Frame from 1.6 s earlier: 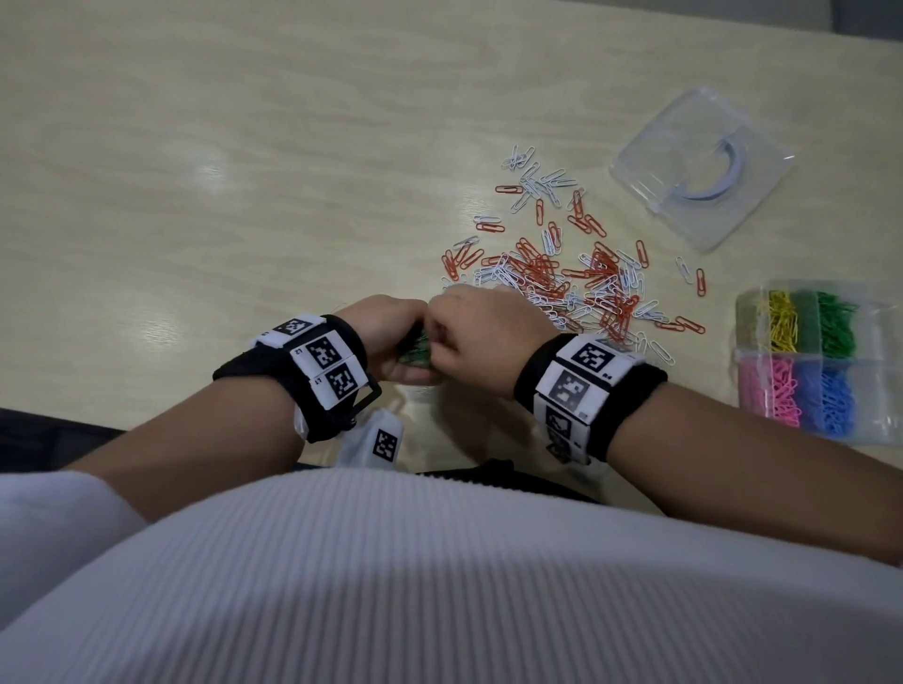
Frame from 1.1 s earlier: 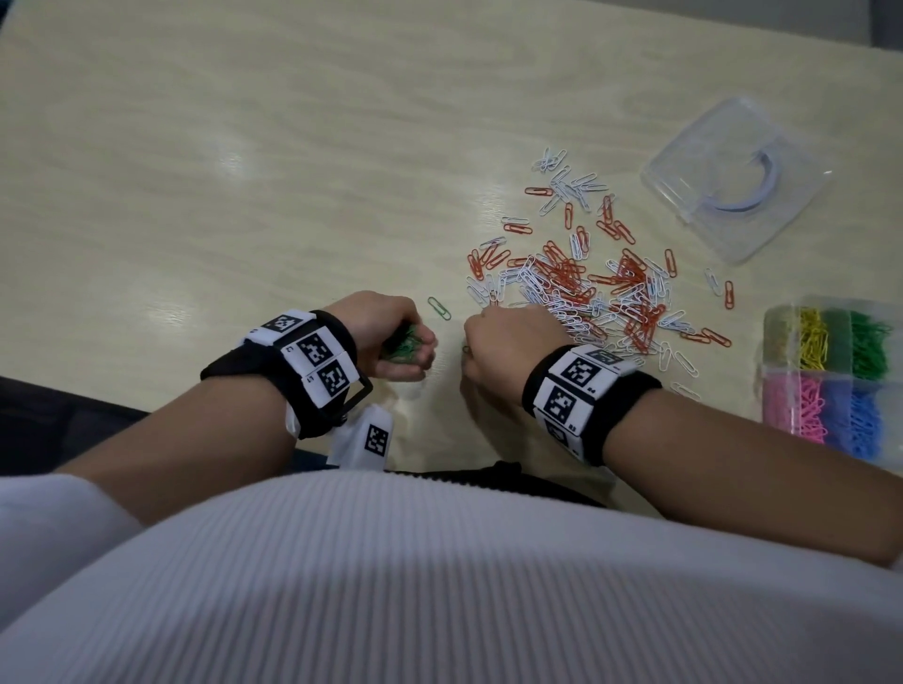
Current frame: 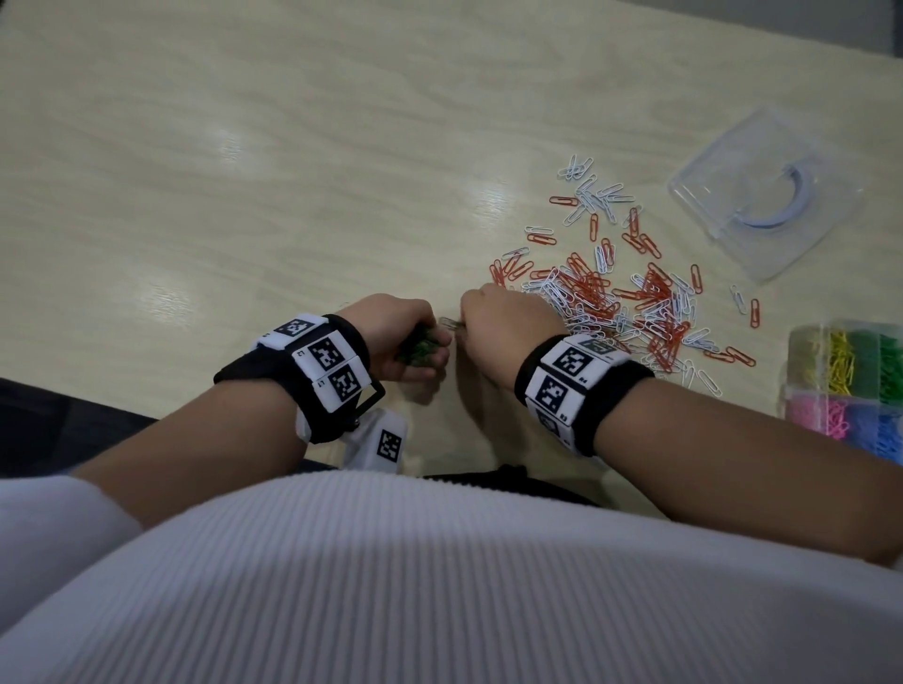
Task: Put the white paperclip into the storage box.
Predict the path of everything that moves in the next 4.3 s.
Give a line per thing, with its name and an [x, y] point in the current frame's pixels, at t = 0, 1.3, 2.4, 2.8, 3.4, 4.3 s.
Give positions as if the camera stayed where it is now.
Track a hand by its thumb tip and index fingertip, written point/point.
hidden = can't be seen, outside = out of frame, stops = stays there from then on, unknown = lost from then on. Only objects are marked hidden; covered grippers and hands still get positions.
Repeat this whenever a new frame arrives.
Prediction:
bunch of green paperclips: [419, 348] [471, 347] [512, 346] [516, 350] [517, 343] [526, 343]
green paperclip: hidden [530, 337] [562, 427] stops
left hand: [432, 325]/[447, 342] [490, 327]/[503, 345] [532, 328]/[545, 346] [538, 331]/[550, 349] [534, 324]/[555, 347] [543, 316]/[562, 340]
right hand: [470, 314]/[467, 306] [547, 328]/[545, 320] [602, 338]/[608, 341] [579, 334]/[566, 325] [581, 310]/[572, 293] [605, 294]/[584, 297]

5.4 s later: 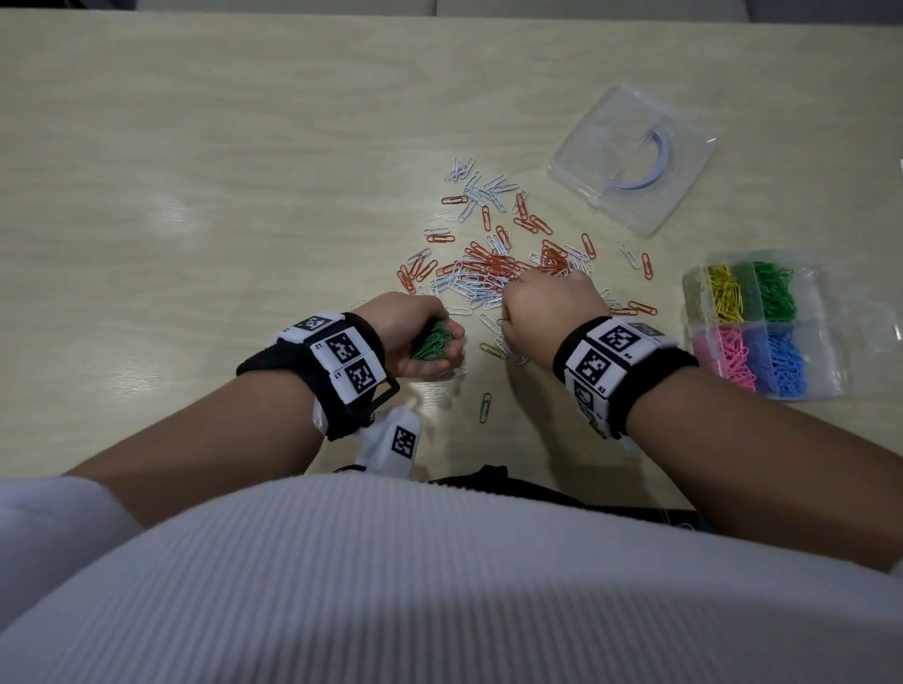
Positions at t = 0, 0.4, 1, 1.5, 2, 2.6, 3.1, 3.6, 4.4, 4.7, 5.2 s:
bunch of green paperclips: [432, 340] [436, 345] [429, 345] [434, 344] [450, 345] [461, 339] [456, 335] [454, 331] [486, 326] [491, 315] [623, 263]
green paperclip: [485, 408] [485, 408] [494, 391] [501, 378] [477, 342] hidden hidden hidden hidden hidden hidden
left hand: [445, 317]/[461, 332] [454, 323]/[469, 339] [442, 321]/[454, 336] [447, 322]/[462, 336] [463, 323]/[478, 340] [474, 320]/[489, 333] [467, 314]/[482, 328] [467, 311]/[480, 324] [504, 303]/[516, 317] [507, 292]/[520, 306] [644, 233]/[651, 251]
right hand: [509, 309]/[508, 307] [448, 332]/[452, 333] [483, 405]/[486, 390] [507, 366]/[500, 357] [485, 342]/[488, 341] [551, 277]/[553, 287] [529, 287]/[533, 286] [563, 266]/[552, 266] [505, 299]/[511, 304] [579, 269]/[579, 279] [851, 268]/[865, 243]

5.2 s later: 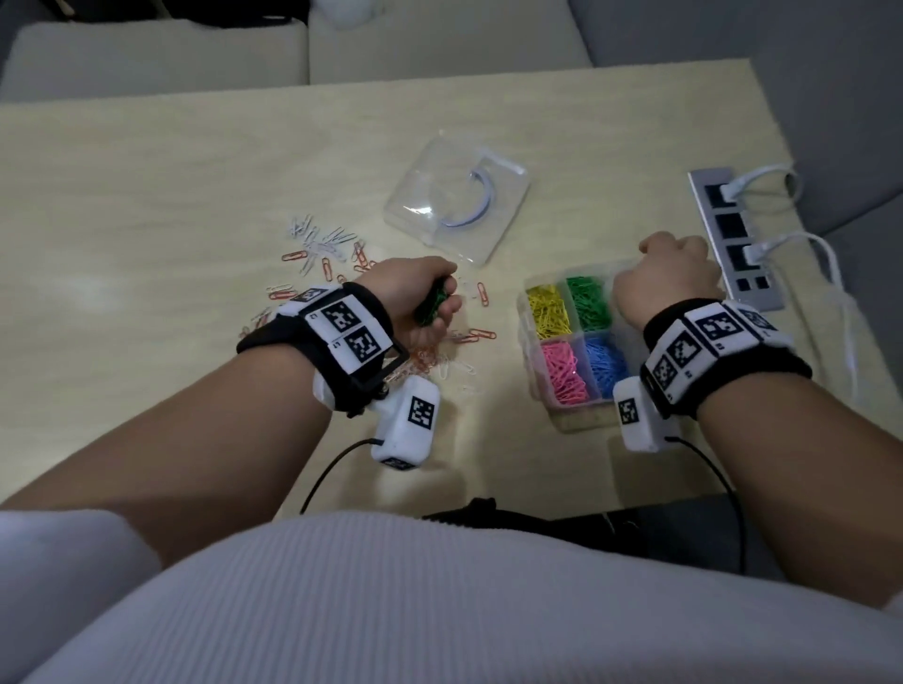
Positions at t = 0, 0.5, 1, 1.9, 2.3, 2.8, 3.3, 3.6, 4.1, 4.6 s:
bunch of green paperclips: [432, 300] [578, 292] hidden hidden hidden hidden hidden hidden hidden hidden
left hand: [450, 269]/[448, 287] [588, 247]/[605, 281] [586, 235]/[589, 264] [259, 362]/[267, 372] [251, 365]/[259, 360] [290, 374]/[284, 329] [331, 351]/[328, 324] [347, 346]/[341, 320] [357, 334]/[357, 341] [345, 347]/[357, 365]
right hand: [636, 276]/[649, 251] [667, 302]/[658, 282] [650, 282]/[647, 247] [331, 393]/[325, 400] [328, 381]/[324, 375] [344, 383]/[344, 376] [517, 281]/[506, 281] [569, 269]/[563, 288] [398, 383]/[413, 333] [404, 360]/[398, 353]

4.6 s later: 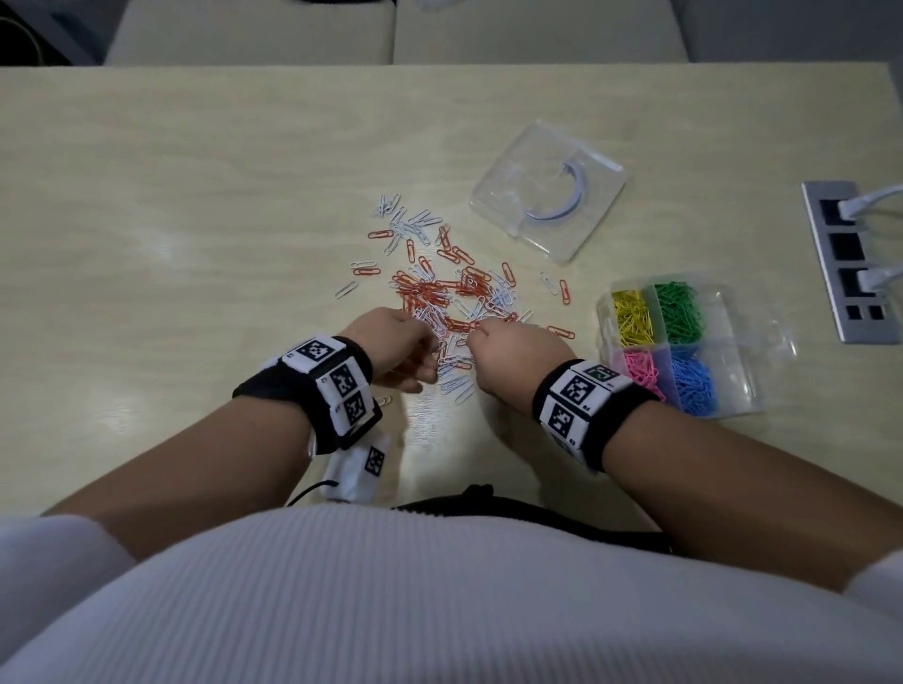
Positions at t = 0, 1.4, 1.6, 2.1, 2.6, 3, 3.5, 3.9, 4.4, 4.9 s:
bunch of white paperclips: hidden [408, 366] [414, 365] [429, 333] [437, 330] [433, 337] [407, 345] [390, 346] [386, 351] [346, 362]
red paperclip: hidden hidden hidden hidden hidden hidden hidden hidden [396, 334] [363, 345]
left hand: [428, 329]/[437, 349] [428, 330]/[437, 351] [433, 330]/[443, 354] [439, 291]/[462, 320] [443, 296]/[467, 317] [432, 305]/[463, 328] [410, 316]/[434, 334] [393, 320]/[418, 334] [390, 321]/[411, 334] [353, 321]/[372, 340]
right hand: [484, 349]/[476, 342] [513, 327]/[503, 307] [517, 300]/[518, 285] [487, 282]/[501, 291] [524, 305]/[528, 296] [518, 308]/[522, 310] [493, 301]/[475, 292] [484, 300]/[477, 296] [406, 310]/[407, 314] [419, 315]/[423, 318]

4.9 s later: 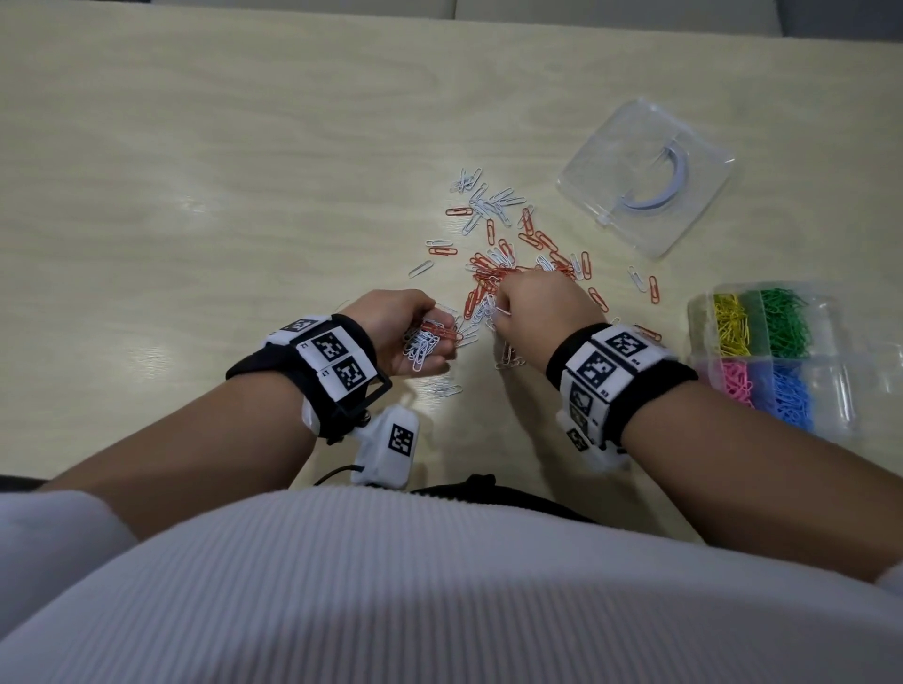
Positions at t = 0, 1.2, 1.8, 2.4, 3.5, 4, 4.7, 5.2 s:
bunch of white paperclips: [420, 347] [436, 335] [396, 333] [374, 371] [368, 384] [392, 382] [396, 377] [402, 371]
red paperclip: [439, 330] [447, 321] [433, 347] stops
left hand: [429, 304]/[450, 326] [438, 305]/[468, 328] [403, 298]/[414, 311] [379, 335]/[398, 354] [383, 353]/[392, 370] [401, 352]/[421, 376] [419, 346]/[419, 364] [421, 339]/[429, 362]
right hand: [500, 303]/[503, 306] [461, 336]/[469, 332] [452, 363]/[452, 353] [458, 385]/[453, 386] [459, 397]/[451, 378] [460, 383]/[464, 380] [471, 378]/[476, 376] [484, 383]/[489, 379]

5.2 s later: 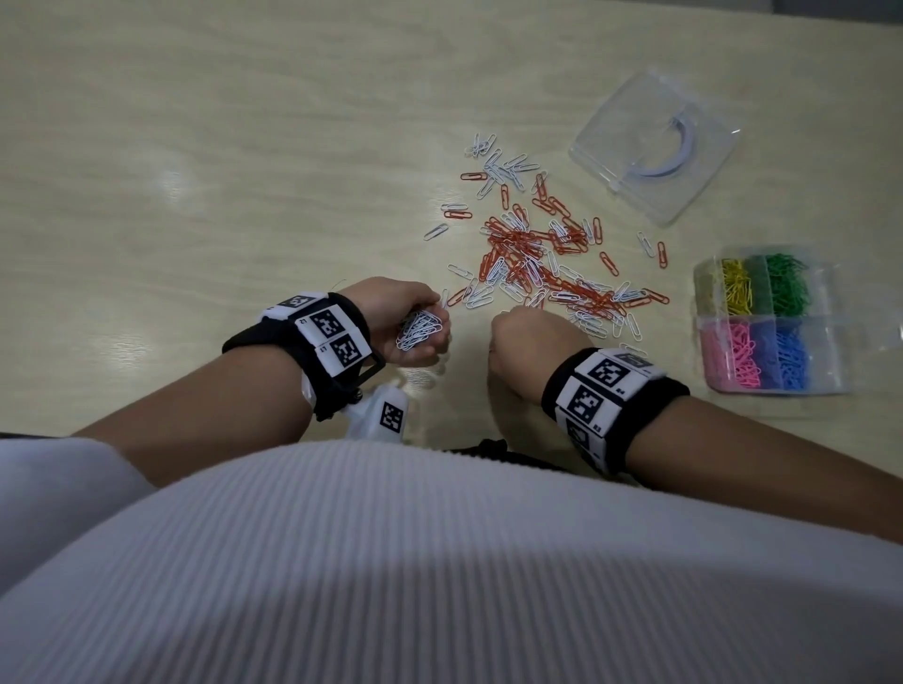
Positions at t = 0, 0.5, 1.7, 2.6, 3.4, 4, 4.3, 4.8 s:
bunch of white paperclips: [419, 329] [424, 330] [393, 324] [391, 306] [395, 288] [409, 250] [413, 255] [422, 253]
left hand: [437, 298]/[447, 319] [440, 302]/[454, 320] [405, 294]/[418, 313] [401, 277]/[419, 298] [402, 254]/[420, 272] [419, 225]/[432, 232] [417, 227]/[433, 236] [423, 223]/[442, 233]
right hand: [499, 342]/[502, 339] [474, 291]/[461, 275] [470, 261]/[465, 259] [454, 284]/[444, 279] [452, 232]/[445, 230] [419, 203]/[410, 208] [527, 169]/[468, 138] [513, 171]/[507, 167]

